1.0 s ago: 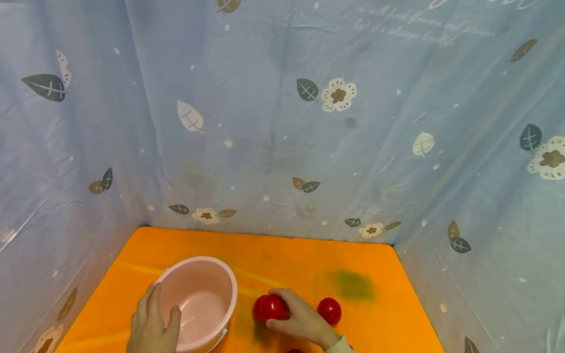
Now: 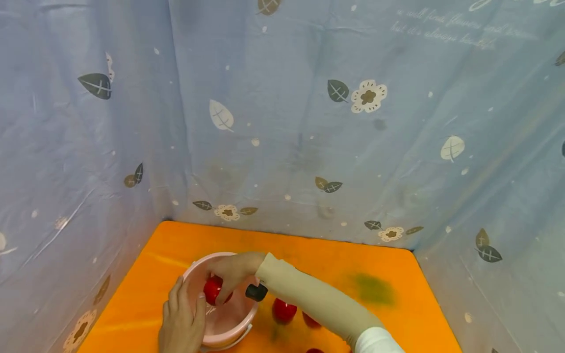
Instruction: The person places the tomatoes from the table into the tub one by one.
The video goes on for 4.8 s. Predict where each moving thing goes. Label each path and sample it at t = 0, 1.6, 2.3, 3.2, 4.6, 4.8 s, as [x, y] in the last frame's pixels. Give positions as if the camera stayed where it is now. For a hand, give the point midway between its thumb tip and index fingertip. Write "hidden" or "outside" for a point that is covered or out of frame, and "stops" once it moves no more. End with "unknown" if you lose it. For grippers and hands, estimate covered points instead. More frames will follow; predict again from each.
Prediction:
red tomato: [216, 290] [215, 313] stops
red tomato: [314, 351] [314, 351] [314, 351] hidden [216, 282] [219, 286]
right hand: [210, 296] [205, 285] [306, 342] unknown

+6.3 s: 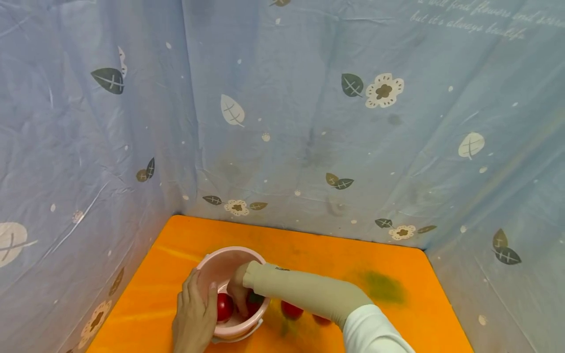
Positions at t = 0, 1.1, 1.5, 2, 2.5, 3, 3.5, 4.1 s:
red tomato: [380, 351] [380, 351] [380, 351] [377, 349] [371, 347] [372, 322] [360, 261] [315, 219]
left hand: [206, 278] [207, 280] [206, 291] [186, 291] [191, 287] [191, 286] [193, 286] [195, 285]
right hand: [246, 315] [363, 286] [376, 326] [369, 342] [367, 349] [365, 320] [354, 257] [307, 215]

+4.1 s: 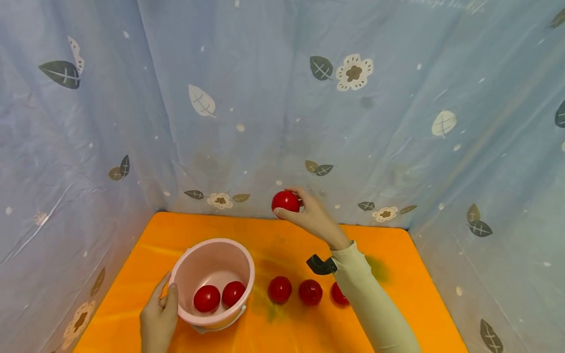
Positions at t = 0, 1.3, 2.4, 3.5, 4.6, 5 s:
red tomato: [285, 204] [196, 271] [212, 279] stops
right hand: [281, 202] [189, 280] [208, 282] [208, 239] [270, 276] [272, 294]

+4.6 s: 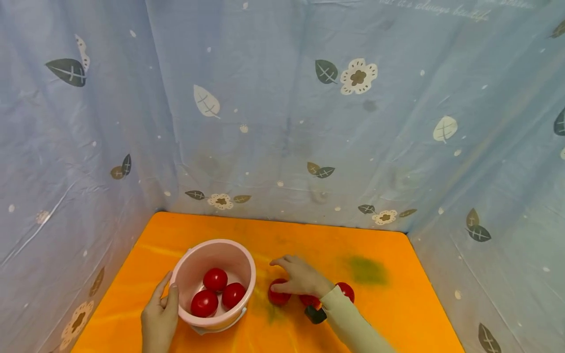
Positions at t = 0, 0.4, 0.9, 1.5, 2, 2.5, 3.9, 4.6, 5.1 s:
red tomato: [279, 292] [278, 292] [277, 291] [281, 260] [274, 220] [219, 234] [200, 288] stops
right hand: [272, 277] [273, 296] [272, 295] [275, 263] [267, 221] [212, 237] [194, 297] [193, 294] [200, 249]

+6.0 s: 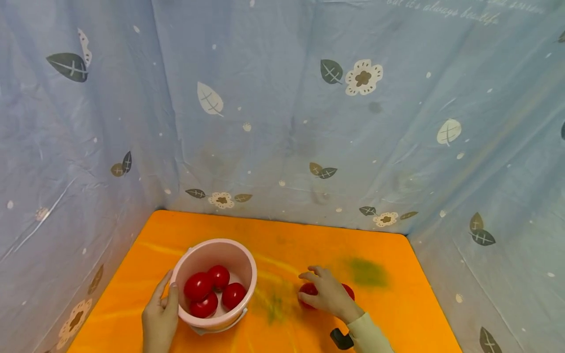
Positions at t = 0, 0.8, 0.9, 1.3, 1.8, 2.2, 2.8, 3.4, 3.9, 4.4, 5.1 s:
red tomato: [308, 295] [313, 301] [314, 303] [314, 306] [312, 271] [283, 244] [209, 258] [221, 280] [227, 278] [238, 286] [233, 282]
right hand: [299, 286] [301, 303] [301, 307] [303, 304] [301, 266] [272, 239] [200, 260] [203, 290] [222, 287] [227, 294] [213, 270]

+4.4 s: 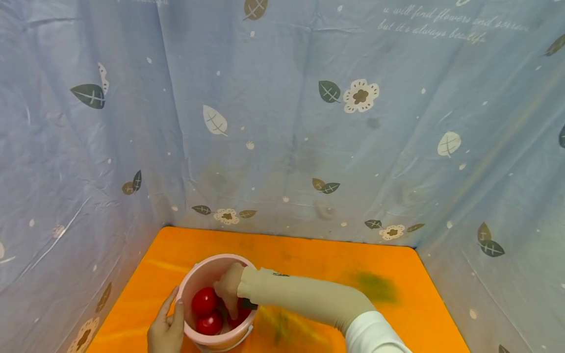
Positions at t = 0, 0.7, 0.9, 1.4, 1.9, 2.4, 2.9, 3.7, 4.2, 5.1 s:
red tomato: [350, 318] [350, 318] [350, 318] [350, 318] [350, 318] [349, 313] [349, 312] [351, 286] [323, 235] [217, 253]
right hand: [230, 310] [216, 285] [244, 260] [350, 284] [361, 321] [348, 313] [346, 311] [347, 284] [318, 233] [210, 255]

